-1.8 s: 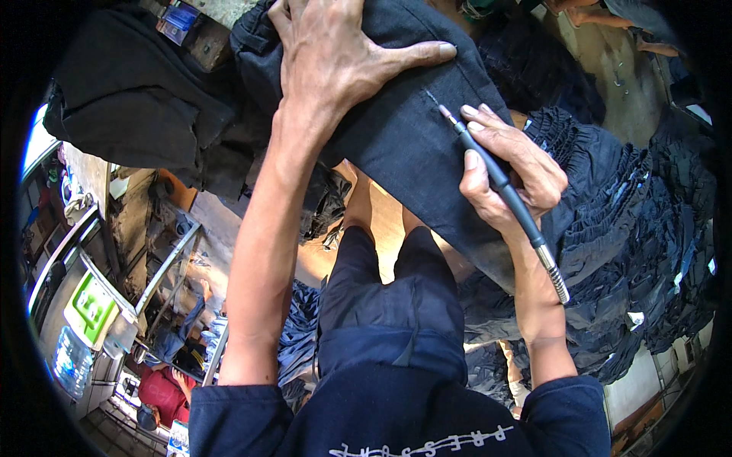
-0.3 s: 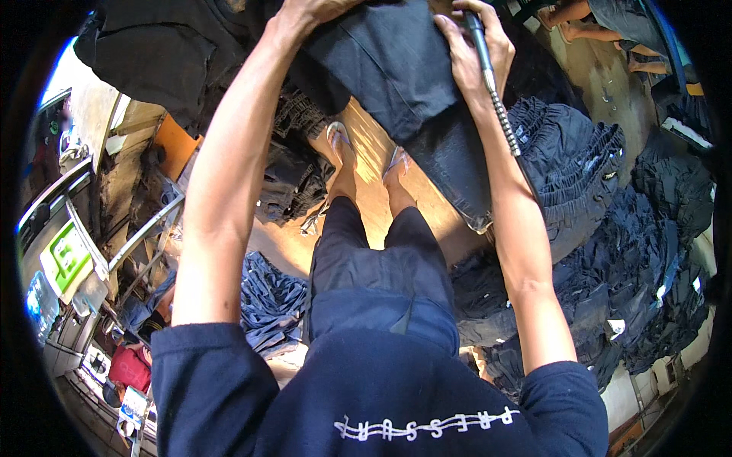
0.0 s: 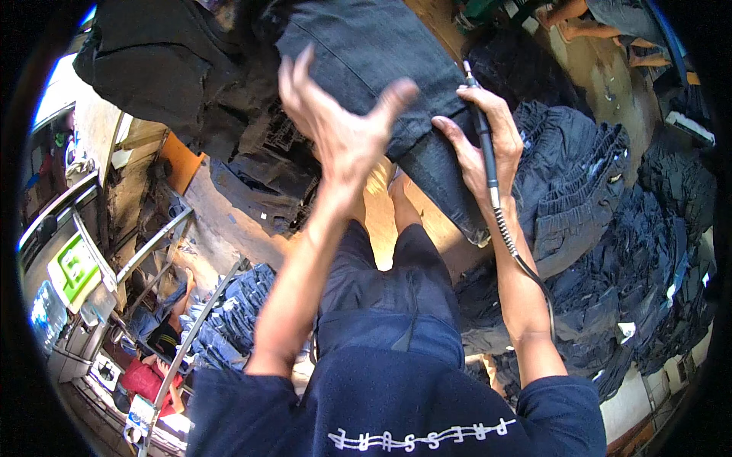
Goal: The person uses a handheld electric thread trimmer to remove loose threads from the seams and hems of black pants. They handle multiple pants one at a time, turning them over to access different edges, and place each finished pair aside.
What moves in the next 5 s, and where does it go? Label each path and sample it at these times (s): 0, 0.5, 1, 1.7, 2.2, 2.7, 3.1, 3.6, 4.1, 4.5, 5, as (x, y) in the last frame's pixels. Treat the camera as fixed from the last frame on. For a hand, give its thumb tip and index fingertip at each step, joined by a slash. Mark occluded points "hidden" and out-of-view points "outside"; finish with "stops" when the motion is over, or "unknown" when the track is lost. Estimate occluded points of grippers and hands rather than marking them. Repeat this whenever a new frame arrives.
black pen-shaped electric trimmer: (487, 149) (492, 195) (461, 209) (458, 211) (461, 205) (466, 202) (480, 195) (458, 208) (458, 206) (462, 203) (468, 201)
black pants: (366, 63) (376, 76) (386, 93) (388, 98) (388, 98) (389, 99) (391, 96) (399, 100) stops
left hand: (417, 87)/(319, 51) (402, 147)/(365, 119) (396, 151)/(366, 112) (397, 150)/(367, 112) (396, 151)/(365, 111) (396, 151)/(361, 106) (383, 153)/(371, 155) (383, 146)/(374, 146) stops
right hand: (439, 113)/(467, 84) (461, 147)/(462, 126) (436, 179)/(436, 159) (430, 180)/(431, 162) (439, 176)/(439, 156) (448, 172)/(448, 152) (458, 164)/(463, 144) (433, 180)/(434, 164) (436, 179)/(436, 160) (442, 176)/(444, 156) (452, 173)/(453, 152)

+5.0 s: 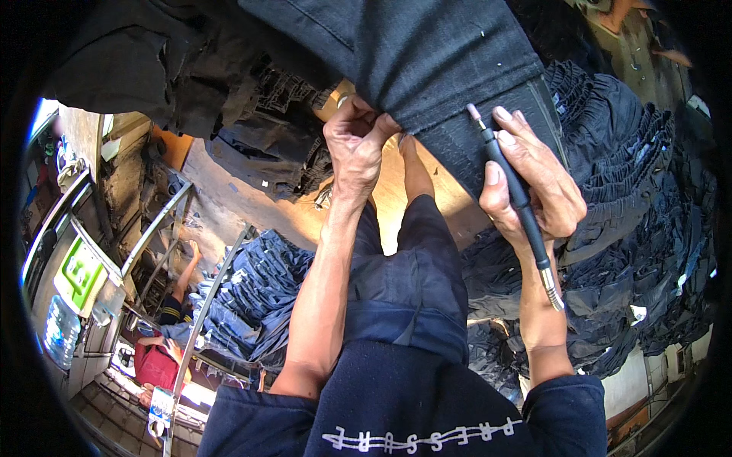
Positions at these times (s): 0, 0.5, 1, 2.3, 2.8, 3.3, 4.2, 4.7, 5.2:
black pen-shaped electric trimmer: (519, 201) (548, 195) (521, 202) (542, 191) (548, 191) (577, 111) (579, 305) hidden (521, 179)
black pants: (417, 51) (418, 49) (420, 52) (418, 53) (416, 50) outside (479, 92) (641, 213) (427, 37)
left hand: (397, 112)/(384, 110) (397, 110)/(387, 89) (398, 109)/(394, 80) (394, 110)/(389, 86) (397, 107)/(392, 83) (329, 47)/(314, 36) (282, 23)/(245, 7) (574, 107)/(555, 90) unknown
right hand: (498, 159)/(503, 130) (519, 150)/(532, 121) (496, 160)/(498, 131) (519, 149)/(535, 121) (529, 144)/(546, 118) (532, 46)/(559, 32) (598, 279)/(605, 279) unknown

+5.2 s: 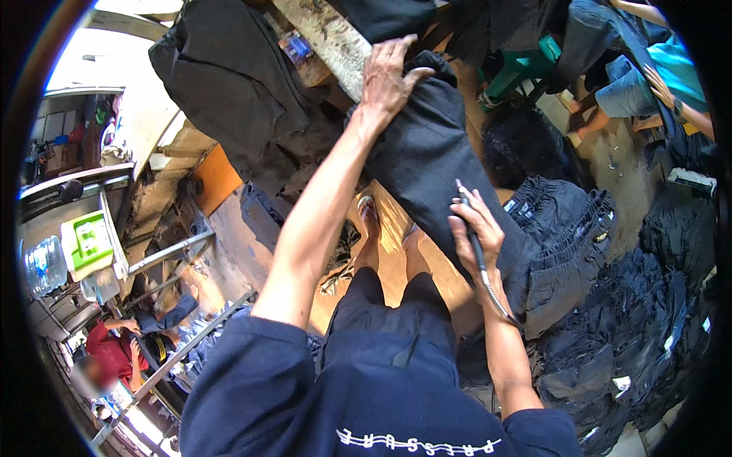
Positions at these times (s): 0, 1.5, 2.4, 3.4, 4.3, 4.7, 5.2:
black pen-shaped electric trimmer: (474, 238) (429, 189) (431, 185) (437, 179) (440, 176) (443, 171) (477, 250)
black pants: (435, 166) (421, 137) (425, 135) (425, 128) (423, 128) (424, 127) (406, 135)
left hand: (426, 69)/(408, 46) (391, 160)/(381, 121) (393, 161)/(376, 119) (396, 162)/(371, 122) (396, 169)/(374, 127) (395, 165)/(379, 121) (343, 91)/(338, 71)
right hand: (454, 217)/(458, 205) (409, 171)/(408, 154) (413, 169)/(412, 150) (418, 162)/(422, 143) (417, 161)/(427, 145) (419, 151)/(429, 136) (465, 224)/(474, 211)

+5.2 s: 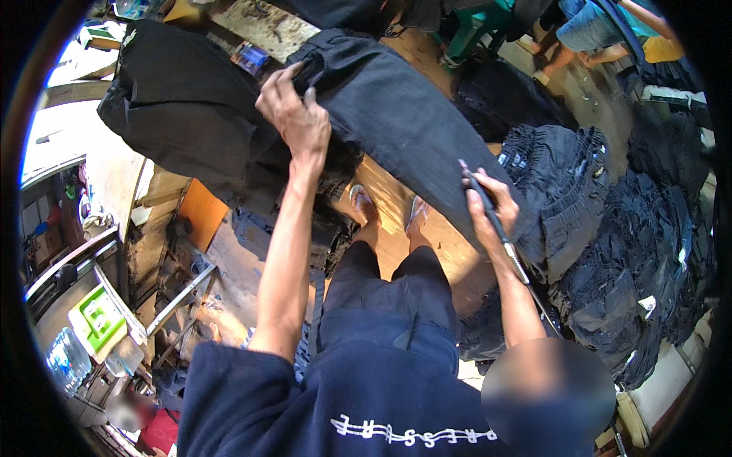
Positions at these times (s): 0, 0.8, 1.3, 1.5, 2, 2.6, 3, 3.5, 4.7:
black pen-shaped electric trimmer: (492, 216) (518, 179) (500, 185) (506, 186) (497, 237) stops
black pants: (395, 120) (413, 132) (419, 136) (417, 143) (433, 158) (437, 164) (437, 166) (439, 165) (437, 160)
left hand: (315, 91)/(305, 71) (463, 170)/(456, 130) (450, 179)/(387, 143) (440, 189)/(404, 173) (444, 202)/(414, 177) (443, 202)/(415, 177) (443, 203)/(414, 177) (442, 204)/(413, 177) (432, 197)/(422, 185)
right hand: (473, 193)/(479, 179) (495, 147)/(501, 135) (476, 162)/(484, 145) (483, 158)/(490, 142) (479, 220)/(476, 205) stops

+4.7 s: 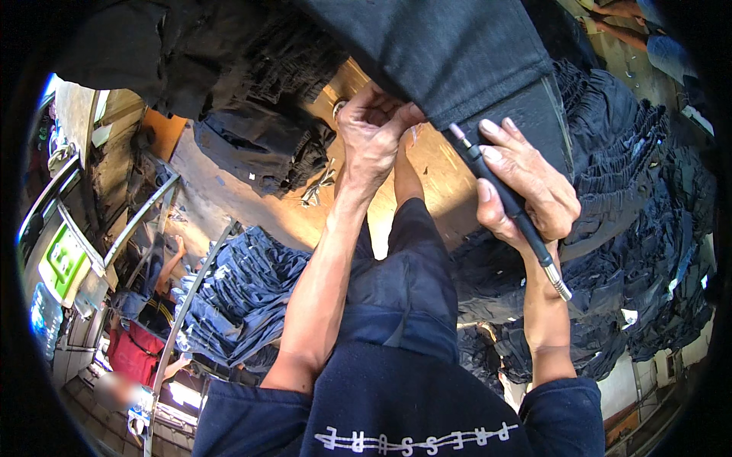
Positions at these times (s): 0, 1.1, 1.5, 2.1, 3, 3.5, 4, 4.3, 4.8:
black pen-shaped electric trimmer: (515, 211) (523, 204) (528, 201) (527, 202) (543, 193) (552, 186) (543, 191) (535, 199) (523, 204)
black pants: (440, 48) (440, 52) (441, 51) (437, 48) (423, 41) (425, 41) (427, 47) (436, 48) (444, 51)
right hand: (489, 173)/(493, 148) (502, 164)/(506, 137) (505, 161)/(515, 135) (504, 162)/(510, 134) (522, 146)/(534, 123) (531, 139)/(548, 118) (523, 149)/(533, 124) (515, 158)/(523, 131) (502, 166)/(505, 137)

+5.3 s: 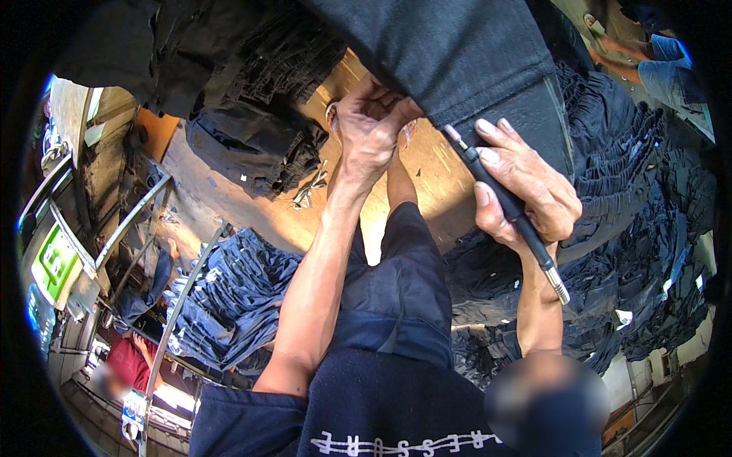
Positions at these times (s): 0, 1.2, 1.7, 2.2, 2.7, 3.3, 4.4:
black pen-shaped electric trimmer: (511, 211) (541, 197) (553, 194) (597, 209) (579, 208) (580, 254) (513, 353)
black pants: (446, 48) (437, 44) (430, 44) outside outside (453, 42) (250, 151)
left hand: (419, 104)/(406, 76) (416, 105)/(404, 78) (417, 104)/(404, 78) (367, 80)/(365, 65) outside outside (268, 187)/(252, 173)
right hand: (485, 174)/(487, 149) (520, 153)/(532, 129) (530, 143)/(546, 122) (606, 138)/(594, 117) (590, 159)/(594, 150) (582, 243)/(600, 238) (499, 309)/(512, 309)

